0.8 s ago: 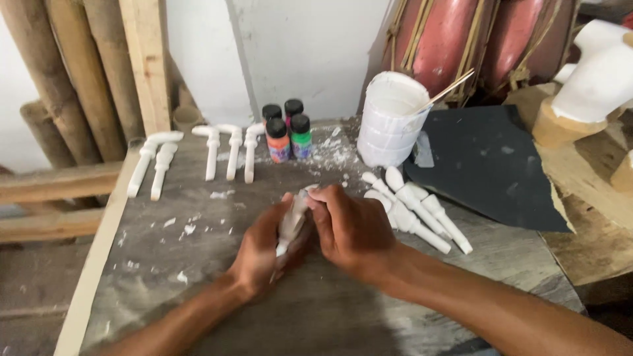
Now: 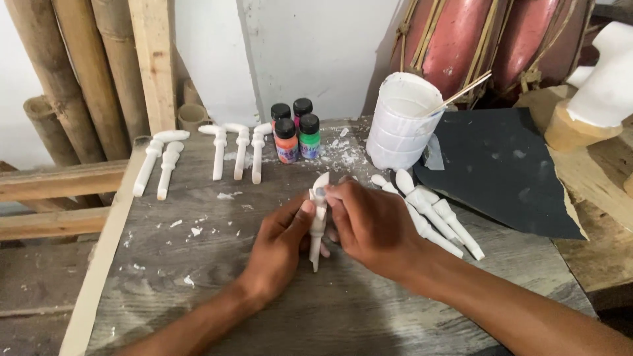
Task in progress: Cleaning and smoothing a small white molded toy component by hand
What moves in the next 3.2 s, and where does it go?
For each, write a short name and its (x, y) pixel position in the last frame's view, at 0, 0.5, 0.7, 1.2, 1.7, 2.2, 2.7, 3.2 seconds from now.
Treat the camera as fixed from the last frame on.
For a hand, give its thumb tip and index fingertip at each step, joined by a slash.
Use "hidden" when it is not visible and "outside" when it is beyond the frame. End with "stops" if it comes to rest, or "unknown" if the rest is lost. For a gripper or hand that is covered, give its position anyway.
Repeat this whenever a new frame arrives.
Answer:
left hand: (312, 204)/(331, 214) (311, 211)/(333, 211) (309, 207)/(333, 216) (308, 203)/(330, 224) (308, 199)/(329, 224) (308, 204)/(326, 223) (303, 203)/(330, 218) (303, 200)/(322, 223)

